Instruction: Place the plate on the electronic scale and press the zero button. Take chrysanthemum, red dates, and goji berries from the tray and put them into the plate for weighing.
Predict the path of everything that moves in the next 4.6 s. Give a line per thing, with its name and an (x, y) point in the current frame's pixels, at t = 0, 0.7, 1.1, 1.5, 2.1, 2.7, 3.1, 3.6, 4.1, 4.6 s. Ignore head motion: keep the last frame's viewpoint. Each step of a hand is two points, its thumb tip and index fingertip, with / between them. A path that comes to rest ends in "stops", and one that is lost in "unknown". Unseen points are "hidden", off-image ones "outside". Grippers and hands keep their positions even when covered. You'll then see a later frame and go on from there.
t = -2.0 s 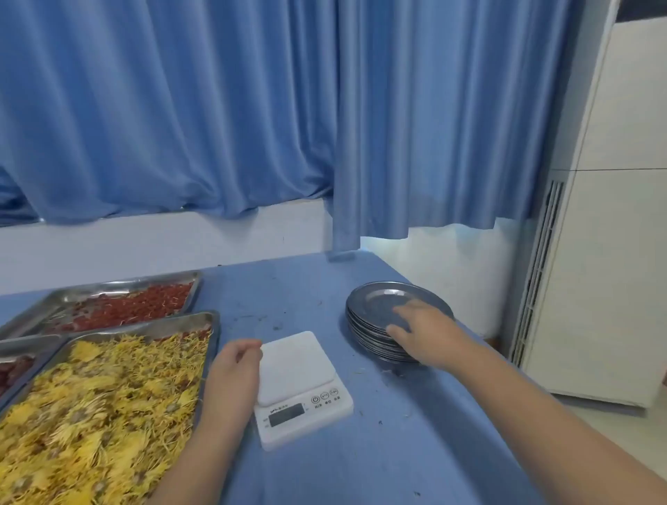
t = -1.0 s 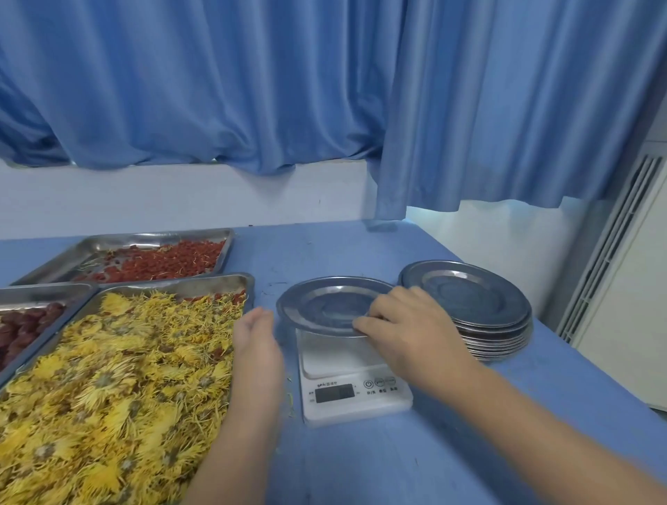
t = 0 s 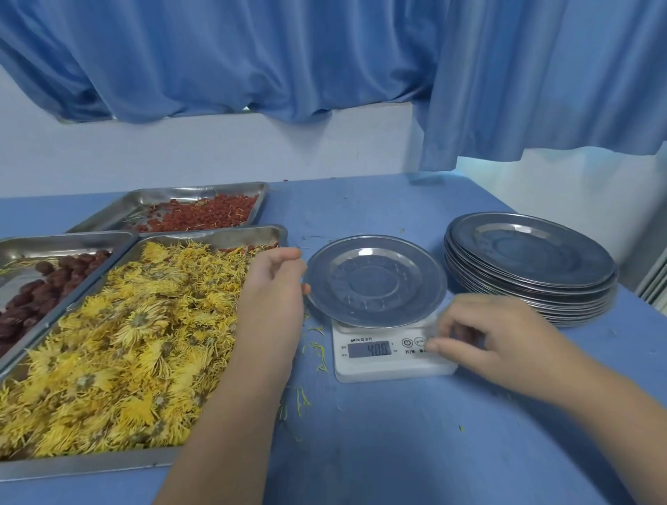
yellow chrysanthemum flower: hidden hidden hidden hidden hidden (154, 306) (147, 260) (345, 243) (348, 276) (348, 276)
left hand: (295, 260)/(301, 246) (287, 249)/(299, 264) (280, 258)/(294, 272) (276, 261)/(292, 275) (178, 211)/(182, 234) (161, 326)/(180, 298) (163, 252)/(171, 242) (349, 245)/(353, 226) (327, 254)/(330, 242) (110, 238)/(125, 241)
right hand: (426, 347)/(444, 346) (428, 377)/(435, 352) (423, 372)/(432, 354) (417, 372)/(424, 346) (399, 258)/(440, 281) (405, 287)/(445, 306) (403, 287)/(445, 306) (400, 285)/(441, 307) (382, 293)/(422, 317) (273, 318)/(293, 327)

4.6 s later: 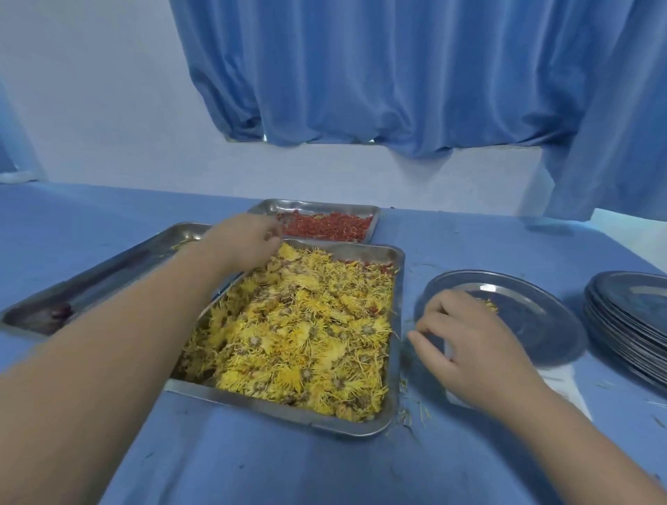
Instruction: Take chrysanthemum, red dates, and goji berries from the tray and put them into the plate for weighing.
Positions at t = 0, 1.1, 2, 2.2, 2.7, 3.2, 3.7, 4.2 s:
dried red date: hidden (237, 254) (453, 281) (456, 300) stops
left hand: (277, 234)/(283, 239) (241, 247)/(245, 242) (471, 286)/(484, 284) (460, 280)/(474, 272) (331, 218)/(338, 219) (345, 226)/(339, 229) (354, 240)/(346, 247) (346, 241)/(340, 237)
right hand: (413, 328)/(425, 342) (429, 334)/(432, 350) (548, 285)/(543, 298) (531, 292)/(531, 308) (455, 258)/(456, 272) (466, 243)/(474, 256) (463, 246)/(472, 263) (466, 245)/(476, 261)

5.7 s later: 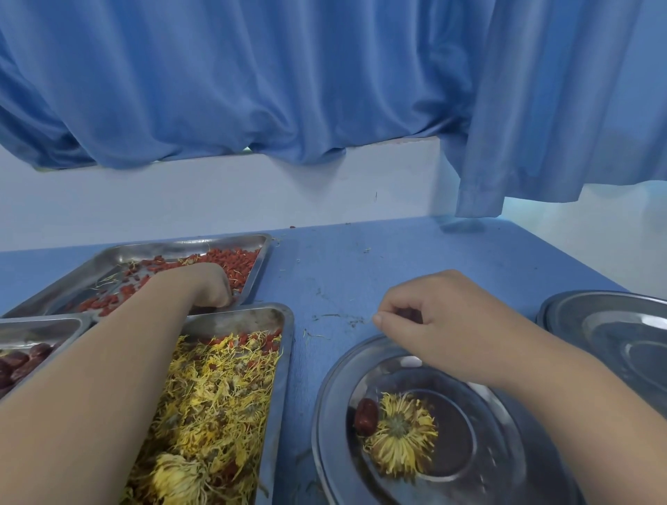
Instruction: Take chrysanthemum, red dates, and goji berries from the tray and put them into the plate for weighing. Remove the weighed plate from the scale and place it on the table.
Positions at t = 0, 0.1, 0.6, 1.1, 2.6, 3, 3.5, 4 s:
round steel plate: (431, 429) (431, 429) (431, 429) (431, 429) (431, 429) (431, 429) (440, 430) (358, 334)
yellow chrysanthemum flower: (400, 433) (400, 433) (400, 433) (400, 433) (400, 433) (400, 433) (400, 433) (314, 336)
dried red date: (366, 416) (366, 416) (366, 416) (366, 416) (366, 416) (366, 416) (364, 417) (286, 317)
pinch of goji berries: hidden hidden (212, 278) (234, 270) (420, 389) (420, 389) (420, 390) (353, 316)
left hand: (221, 299)/(229, 303) (217, 297)/(231, 302) (203, 274)/(216, 278) (237, 258)/(246, 251) (376, 354)/(394, 349) (290, 375)/(309, 365) (297, 423)/(320, 395) (170, 281)/(216, 262)
right hand: (374, 311)/(395, 331) (375, 311)/(397, 332) (382, 303)/(401, 326) (406, 279)/(419, 305) (456, 326)/(461, 326) (483, 355)/(469, 342) (465, 359)/(480, 370) (418, 304)/(413, 313)

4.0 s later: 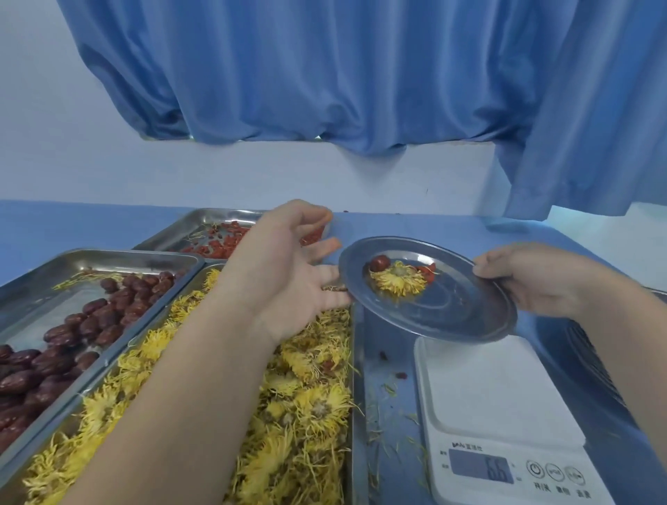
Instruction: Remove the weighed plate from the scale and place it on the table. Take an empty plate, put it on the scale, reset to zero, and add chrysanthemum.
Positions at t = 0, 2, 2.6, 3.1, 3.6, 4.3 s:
round steel plate: (426, 287) (366, 223) (372, 224) stops
round steel plate: (657, 298) (657, 298) (657, 298) outside (547, 321) (506, 375)
yellow chrysanthemum flower: (398, 280) hidden (374, 223) stops
pinch of goji berries: (425, 273) hidden (384, 228) stops
left hand: (336, 217)/(350, 213) (310, 199)/(336, 206) (430, 283)/(452, 291) (403, 306)/(432, 317) (374, 300)/(401, 303) (376, 301)/(398, 306)
right hand: (474, 274)/(471, 278) (368, 219)/(362, 213) (641, 344)/(625, 332) (655, 380)/outside (582, 366)/(560, 358) (543, 450)/(548, 441)

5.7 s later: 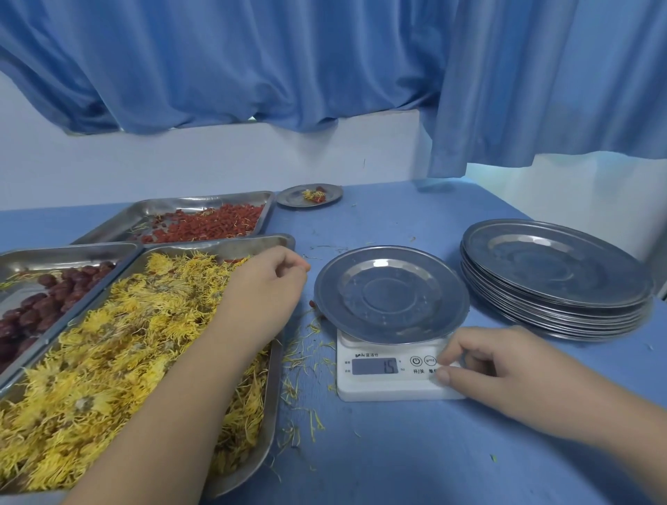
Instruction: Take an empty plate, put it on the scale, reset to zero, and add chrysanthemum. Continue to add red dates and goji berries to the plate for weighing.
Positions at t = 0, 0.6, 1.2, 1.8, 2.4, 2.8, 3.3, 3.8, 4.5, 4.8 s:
yellow chrysanthemum flower: hidden hidden (239, 318) (349, 254) (389, 292) stops
dried red date: hidden hidden hidden hidden hidden hidden hidden (58, 306) (177, 258) (312, 271)
left hand: (296, 263)/(310, 267) (192, 233)/(213, 231) (247, 332)/(256, 315) (352, 251)/(352, 268) (272, 266)/(285, 260) (30, 267)/(38, 292) (23, 322)/(72, 304) (39, 316)/(64, 303) (177, 234)/(187, 233) (320, 274)/(336, 261)
right hand: (439, 378)/(445, 371) (431, 366)/(463, 368) (432, 368)/(490, 372) (430, 363)/(488, 364) (373, 362)/(432, 370) (325, 368)/(373, 380) (322, 369)/(373, 380) (330, 369)/(377, 382) (345, 348)/(396, 356) (386, 297)/(437, 322)

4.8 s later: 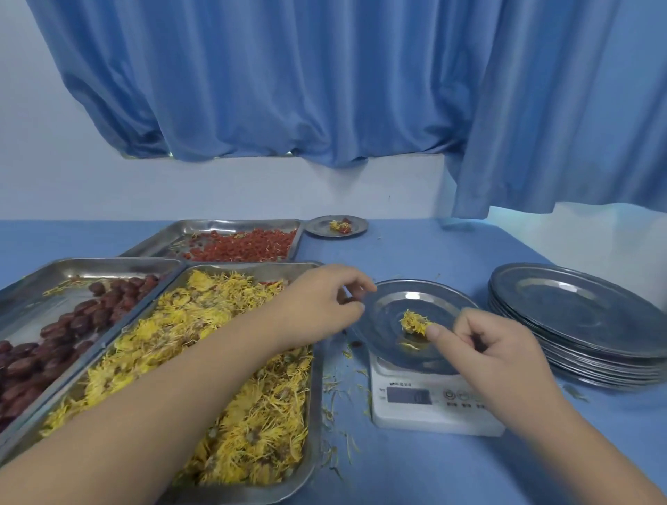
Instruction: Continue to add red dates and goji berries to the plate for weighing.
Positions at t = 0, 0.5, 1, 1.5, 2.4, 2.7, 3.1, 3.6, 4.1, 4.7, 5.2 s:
dried red date: (351, 299) (384, 315) (398, 317) stops
pinch of goji berries: hidden hidden hidden hidden hidden hidden (266, 260) (274, 251) (374, 261) (410, 299) (416, 298)
left hand: (361, 303)/(377, 292) (393, 310)/(412, 292) (256, 231)/(252, 241) (278, 257)/(278, 263) (270, 259)/(282, 263) (270, 260)/(281, 265) (264, 261)/(271, 265) (276, 251)/(280, 247) (371, 263)/(379, 257) (409, 271)/(420, 270) (390, 272)/(405, 276)
right hand: (427, 329)/(477, 356) (377, 231)/(409, 247) (378, 245)/(406, 257) (386, 243)/(412, 255) (391, 241)/(415, 253) (391, 240)/(417, 252) (393, 241)/(418, 253) (395, 237)/(420, 249) (421, 212)/(438, 229) (428, 226)/(435, 241) (439, 252)/(448, 262)

